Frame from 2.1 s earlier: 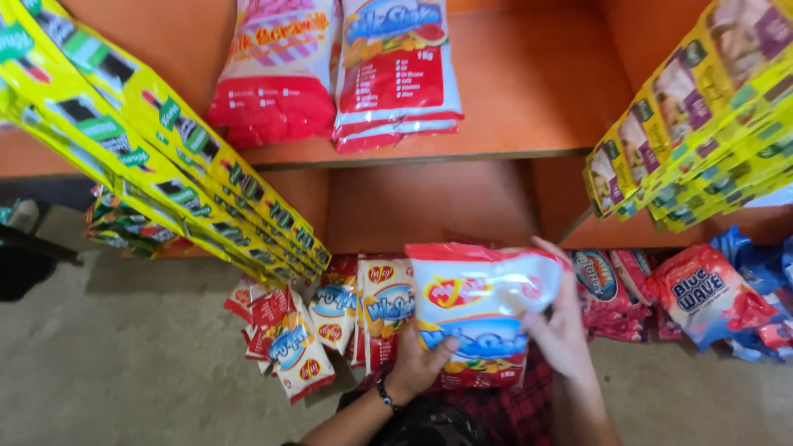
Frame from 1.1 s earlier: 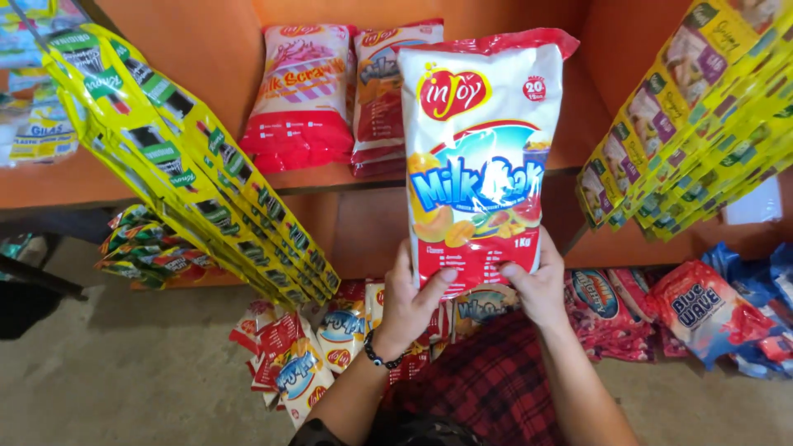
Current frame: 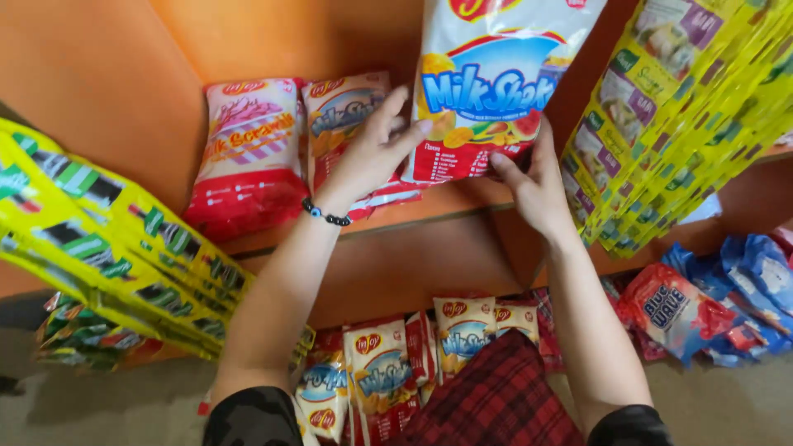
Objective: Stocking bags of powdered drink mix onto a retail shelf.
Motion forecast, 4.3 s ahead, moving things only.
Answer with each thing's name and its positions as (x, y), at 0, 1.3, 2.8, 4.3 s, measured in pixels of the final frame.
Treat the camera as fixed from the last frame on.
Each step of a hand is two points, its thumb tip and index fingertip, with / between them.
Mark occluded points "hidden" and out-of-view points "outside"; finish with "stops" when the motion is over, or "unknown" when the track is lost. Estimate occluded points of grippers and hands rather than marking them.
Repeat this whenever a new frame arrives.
white and red Milk Shake powder bag: (493, 74) (459, 10) (459, 30) (505, 29)
white and red Milk Shake powder bag: (343, 124) (343, 124) (343, 124) (382, 146)
left hand: (429, 122)/(428, 92) (425, 46)/(413, 45) (427, 53)/(415, 49) (360, 123)/(345, 117)
right hand: (492, 154)/(518, 103) (473, 74)/(488, 51) (464, 97)/(494, 64) (419, 144)/(416, 151)

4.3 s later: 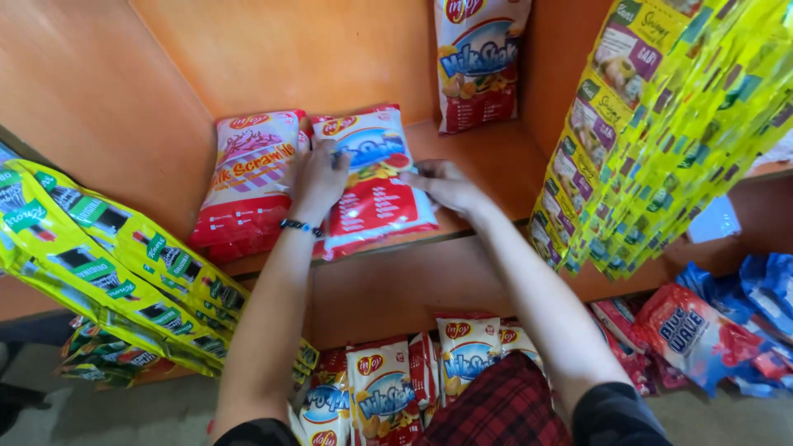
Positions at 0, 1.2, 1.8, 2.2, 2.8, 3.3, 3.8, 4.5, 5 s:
white and red Milk Shake powder bag: (370, 173) (477, 78) (506, 55) (504, 64) (496, 61) (498, 50) (488, 79) (474, 91) (474, 91)
white and red Milk Shake powder bag: hidden (365, 180) (365, 180) (365, 180) (365, 180) (365, 180) (365, 180) (357, 220) (382, 277)
left hand: (346, 154)/(332, 148) (457, 114)/(445, 105) (485, 85)/(468, 73) (478, 86)/(458, 74) (495, 117)/(451, 102) (489, 133)/(447, 97) (439, 139)/(417, 115) (349, 256)/(338, 235) (328, 301)/(337, 293)
right hand: (402, 171)/(402, 178) (495, 139)/(528, 102) (495, 148)/(518, 118) (493, 150)/(525, 119) (482, 152)/(508, 117) (504, 136)/(528, 88) (491, 148)/(495, 115) (399, 249)/(406, 233) (425, 277)/(429, 252)

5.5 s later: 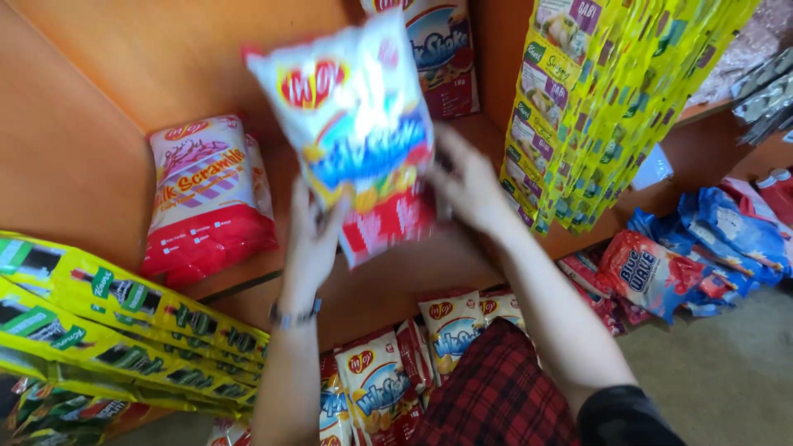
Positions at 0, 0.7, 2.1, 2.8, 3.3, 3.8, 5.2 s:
white and red Milk Shake powder bag: (357, 136) (442, 65) (455, 47) (419, 105) stops
pink and red Milk Scramble powder bag: (204, 196) (204, 196) (204, 196) (204, 196) (238, 183) (281, 203) (333, 221)
left hand: (347, 198)/(322, 163) (423, 107)/(401, 92) (477, 78)/(482, 29) (383, 157)/(357, 123) (274, 211)/(245, 198) (286, 256)/(269, 251) (321, 271)/(299, 251)
right hand: (420, 165)/(422, 129) (443, 127)/(491, 86) (429, 134)/(477, 98) (435, 151)/(445, 123) (336, 236)/(333, 204) (340, 259)/(342, 222) (409, 255)/(398, 242)

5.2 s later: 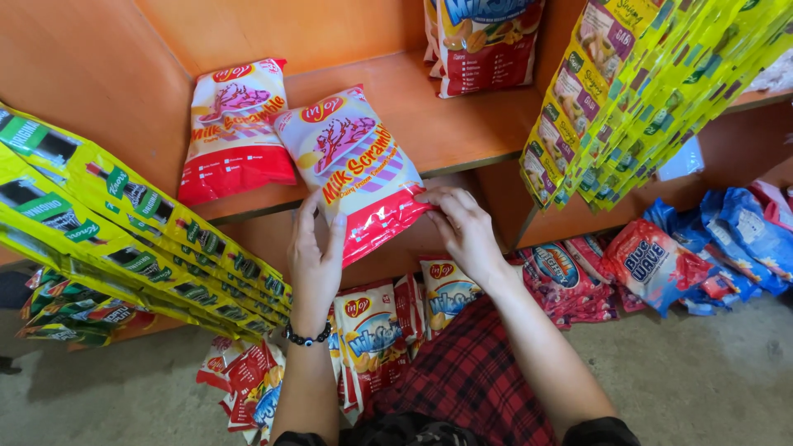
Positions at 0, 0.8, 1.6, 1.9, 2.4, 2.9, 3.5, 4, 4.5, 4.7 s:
pink and red Milk Scramble powder bag: (353, 170) (350, 167) (365, 169) (371, 156) (383, 145) (459, 55) (533, 35) (528, 45) (517, 42) (423, 63)
left hand: (339, 215)/(318, 192) (340, 211)/(310, 185) (322, 122)/(272, 114) (315, 110)/(278, 92) (343, 94)/(312, 77) outside outside outside (504, 31)/(471, 5) (408, 50)/(368, 33)
right hand: (432, 215)/(423, 199) (433, 212)/(423, 195) (440, 190)/(445, 173) (426, 196)/(432, 172) (431, 203)/(439, 171) (491, 128)/(519, 93) (495, 106)/(557, 65) (495, 111)/(562, 62) (494, 113)/(557, 65) (450, 146)/(488, 82)

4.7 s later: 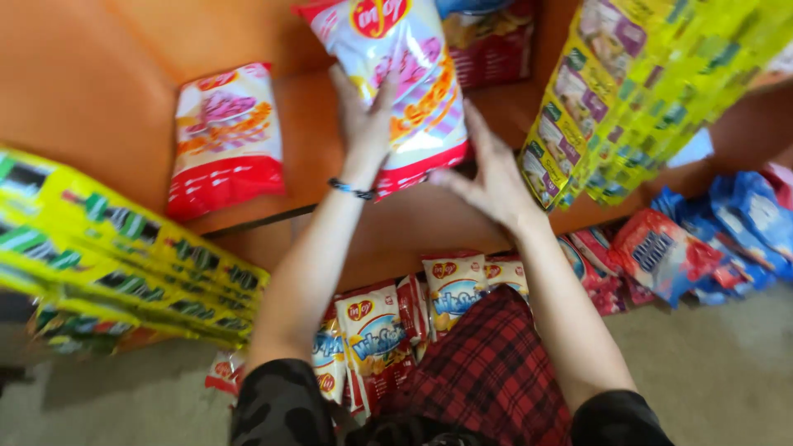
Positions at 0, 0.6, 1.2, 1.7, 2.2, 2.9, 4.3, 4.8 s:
white and red Milk Shake powder bag: hidden hidden hidden hidden hidden (435, 25) (476, 21) (451, 51)
white and red Milk Shake powder bag: (488, 37) (488, 37) (488, 37) (485, 30) (467, 52) (197, 70) (183, 121) (183, 121)
pink and red Milk Scramble powder bag: (403, 89) (192, 128) (210, 133) (209, 205) stops
left hand: (389, 71)/(346, 53) (185, 62)/(178, 68) (235, 104)/(185, 80) (449, 44)/(429, 32) (459, 92)/(438, 86) (158, 80)/(134, 73) (440, 32)/(409, 10) (438, 80)/(436, 81)
right hand: (439, 170)/(475, 100) (270, 178)/(253, 125) (276, 200)/(255, 165) (512, 66)/(550, 38) (501, 97)/(518, 86) (241, 148)/(245, 102) (513, 67)/(541, 37) (494, 103)/(517, 75)

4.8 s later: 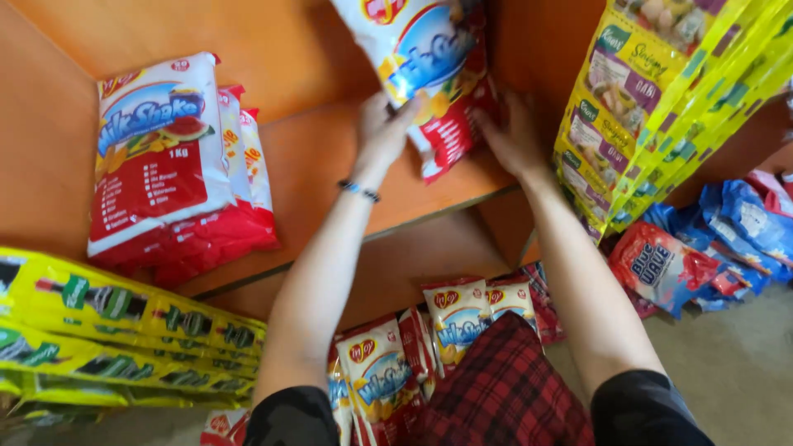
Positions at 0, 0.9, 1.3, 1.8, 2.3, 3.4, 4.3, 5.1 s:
white and red Milk Shake powder bag: (428, 68) (378, 272) (414, 203) (411, 174) (411, 188) (377, 214) (378, 212) (384, 236)
left hand: (417, 98)/(415, 99) (412, 340)/(371, 308) (383, 147)/(355, 128) (384, 126)/(360, 105) (393, 132)/(376, 108) (399, 269)/(400, 229) (401, 283)/(405, 239) (413, 315)/(397, 290)
right hand: (476, 117)/(498, 86) (420, 318)/(412, 298) (445, 257)/(434, 234) (425, 247)/(407, 231) (453, 262)/(464, 218) (444, 221)/(423, 192) (461, 191)/(429, 157) (432, 276)/(414, 265)

